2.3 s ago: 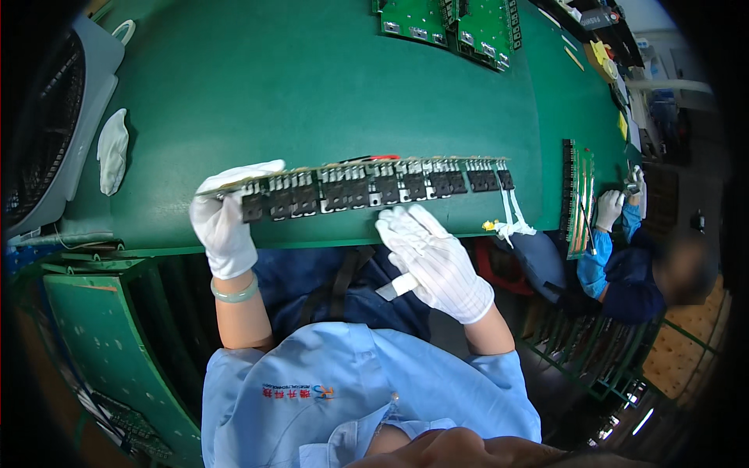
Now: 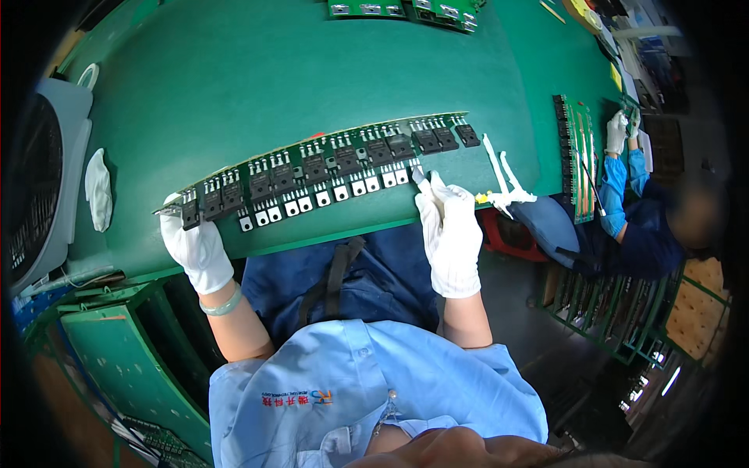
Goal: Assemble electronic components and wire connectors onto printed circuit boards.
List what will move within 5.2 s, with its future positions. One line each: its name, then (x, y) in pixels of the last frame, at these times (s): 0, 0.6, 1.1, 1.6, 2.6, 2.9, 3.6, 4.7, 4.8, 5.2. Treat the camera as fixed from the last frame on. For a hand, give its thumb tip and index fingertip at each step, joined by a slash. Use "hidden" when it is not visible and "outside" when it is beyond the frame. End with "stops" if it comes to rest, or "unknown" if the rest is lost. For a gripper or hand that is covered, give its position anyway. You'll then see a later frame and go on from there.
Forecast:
green circuit board with copper bars and black wires: (328, 164) (326, 168) (339, 160) (327, 176) (325, 178) (319, 178) (317, 176) (314, 173) (316, 175) (318, 188)
small metal blade with taped handle: (419, 177) (465, 165) (472, 156) (486, 173) (487, 174) (483, 168) stops
left hand: (187, 206)/(185, 192) (211, 194)/(209, 179) (210, 186)/(213, 171) (198, 186)/(209, 168) (197, 188)/(206, 167) (189, 195)/(204, 166) (180, 202)/(205, 166) (175, 205)/(203, 169) (177, 201)/(201, 172) (176, 226)/(201, 170)
right hand: (425, 201)/(437, 187) (446, 191)/(462, 158) (446, 151)/(445, 139) (450, 181)/(432, 154) (445, 187)/(429, 155) (447, 180)/(432, 153) (451, 174)/(435, 148) (451, 168)/(439, 146) (451, 171)/(442, 147) (456, 175)/(448, 154)

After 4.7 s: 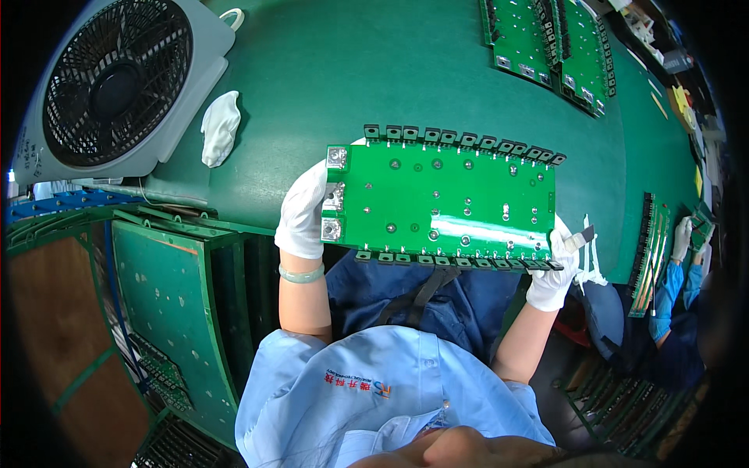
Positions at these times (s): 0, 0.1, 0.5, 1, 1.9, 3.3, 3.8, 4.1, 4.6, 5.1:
green circuit board with copper bars and black wires: (448, 199) (448, 202) (447, 213) (452, 215) (444, 211) (465, 198) (462, 203) (462, 203) (465, 205) (468, 209)
small metal blade with taped handle: (580, 239) (580, 239) (580, 242) (584, 243) (575, 247) (584, 235) (585, 241) (585, 240) (584, 250) (582, 260)
left hand: (316, 177)/(347, 155) (317, 174)/(342, 157) (316, 196)/(344, 155) (320, 195)/(344, 165) (307, 179)/(324, 156) (332, 162)/(360, 148) (335, 172)/(358, 154) (339, 174)/(358, 153) (343, 167)/(354, 149) (338, 169)/(346, 150)
right hand: (552, 234)/(547, 211) (551, 236)/(549, 212) (554, 241)/(551, 220) (554, 242)/(551, 221) (542, 246)/(537, 221) (563, 225)/(558, 212) (558, 236)/(564, 219) (564, 235)/(561, 219) (561, 239)/(558, 222) (554, 249)/(555, 231)

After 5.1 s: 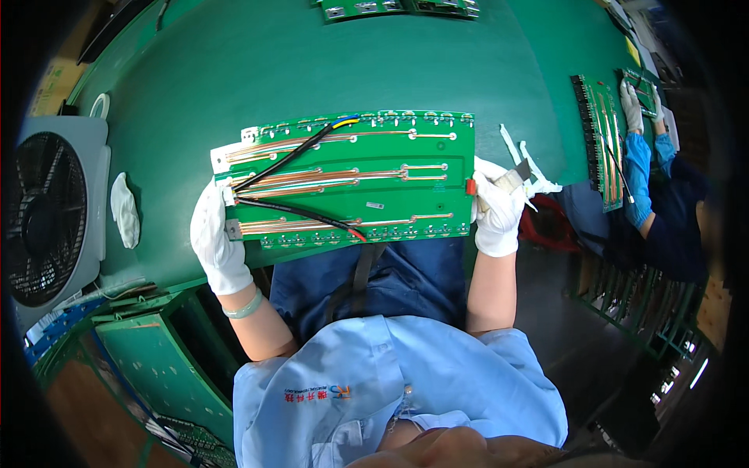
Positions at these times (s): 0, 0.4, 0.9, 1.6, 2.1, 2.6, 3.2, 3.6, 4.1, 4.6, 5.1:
green circuit board with copper bars and black wires: (351, 180) (350, 180) (337, 181) stops
small metal blade with taped handle: (515, 177) (511, 180) (482, 175) (442, 218) (441, 212) (440, 217) (453, 209) (450, 208) (494, 206) (457, 204) (525, 217)
left hand: (217, 203)/(219, 180) (223, 206)/(220, 183) (235, 188)/(223, 172) stops
right hand: (476, 177)/(470, 157) (473, 177)/(465, 159) (455, 175)/(447, 159) (444, 230)/(457, 210) (446, 223)/(457, 208) (440, 229)/(459, 199) (455, 222)/(468, 202) (449, 222)/(462, 201) (488, 215)/(506, 193) (455, 219)/(475, 189) (513, 217)/(535, 194)

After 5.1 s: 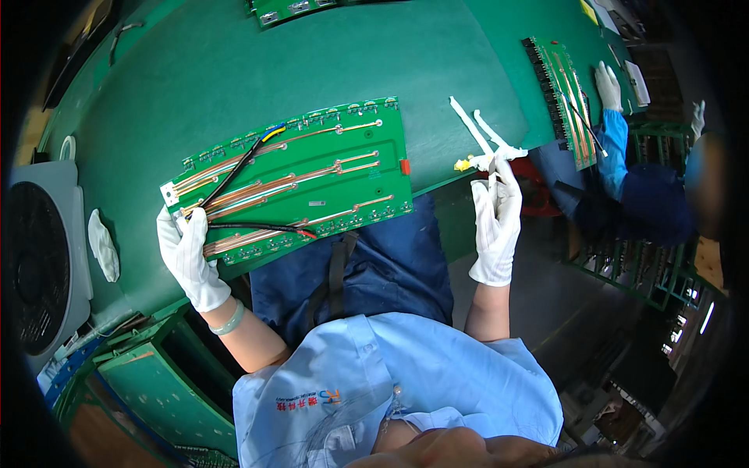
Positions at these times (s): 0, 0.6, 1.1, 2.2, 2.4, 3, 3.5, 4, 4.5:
green circuit board with copper bars and black wires: (296, 181) (296, 192) (293, 191) (301, 184) (296, 183) (293, 184) (299, 185) (292, 200) (294, 204)
small metal blade with taped handle: (491, 187) (477, 191) (430, 167) (444, 160) (444, 157) (443, 157) (450, 162) (454, 186) (449, 200)
left hand: (194, 208)/(181, 197) (208, 219)/(183, 205) (208, 222)/(186, 204) (214, 218)/(199, 198) (163, 238)/(195, 194) (161, 240)/(196, 194) (190, 224)/(192, 200) (166, 234)/(175, 208) (166, 231)/(176, 206)
right hand: (479, 189)/(498, 162) (465, 202)/(480, 167) (408, 171)/(411, 148) (423, 161)/(420, 146) (423, 159)/(419, 147) (420, 159)/(417, 145) (424, 163)/(421, 144) (424, 191)/(414, 163) (415, 205)/(405, 175)

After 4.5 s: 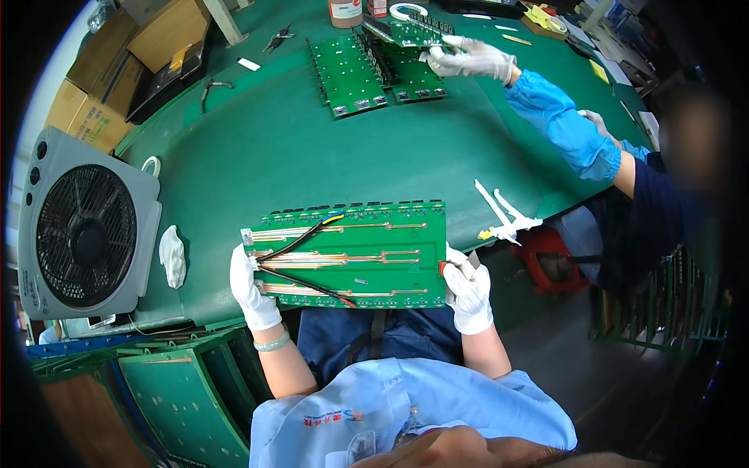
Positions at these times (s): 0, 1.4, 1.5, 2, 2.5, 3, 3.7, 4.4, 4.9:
green circuit board with copper bars and black wires: (351, 257) (382, 217) (384, 215) (550, 160) (575, 180) (489, 184) (326, 215) stops
small metal blade with taped handle: (472, 263) (458, 285) (464, 280) (610, 232) (608, 245) (578, 238) hidden hidden hidden
crumpled white cloth: (172, 256) (172, 256) (172, 256) (172, 256) (172, 256) (172, 256) (300, 213) (498, 92) (566, 142)
left hand: (243, 258)/(255, 242) (408, 348)/(410, 307) (406, 346)/(413, 306) (330, 297)/(334, 273) (297, 286)/(302, 270) (285, 264)/(285, 248) (305, 251)/(301, 247) (252, 253)/(239, 242) (259, 249)/(247, 239)
right hand: (444, 267)/(438, 243) (437, 290)/(429, 294) (442, 285)/(436, 286) (594, 222)/(590, 220) (605, 233)/(602, 229) (554, 236)/(564, 219) (395, 266)/(395, 221) (490, 100)/(491, 97) (562, 140)/(563, 142)

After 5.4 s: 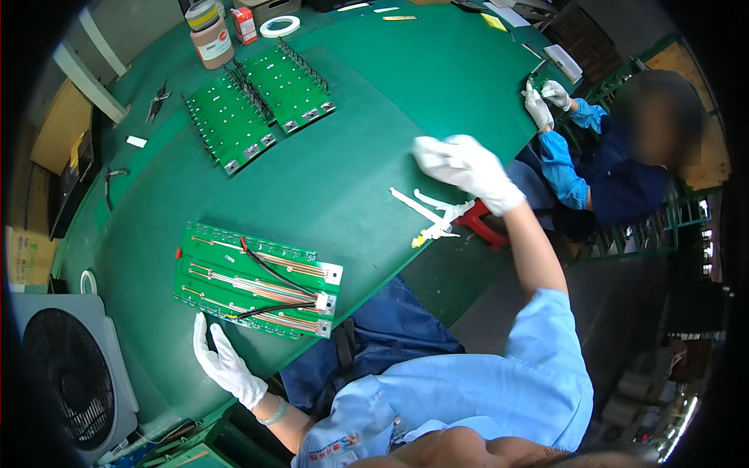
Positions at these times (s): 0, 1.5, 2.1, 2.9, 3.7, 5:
green circuit board with copper bars and black wires: (254, 282) (254, 282) (254, 282) (254, 282) (267, 267) (330, 234)
crumpled white cloth: (429, 153) (406, 183) (417, 278) (144, 317) (131, 275) (135, 332)
left hand: (215, 327)/(200, 319) (218, 327)/(205, 318) (220, 328)/(210, 319) (221, 328)/(213, 319) (145, 302)/(135, 295) (221, 333)/(197, 321)
right hand: (446, 166)/(439, 151) (421, 209)/(414, 182) (419, 296)/(416, 283) (190, 257)/(185, 230) (341, 302)/(345, 307) (422, 304)/(414, 301)

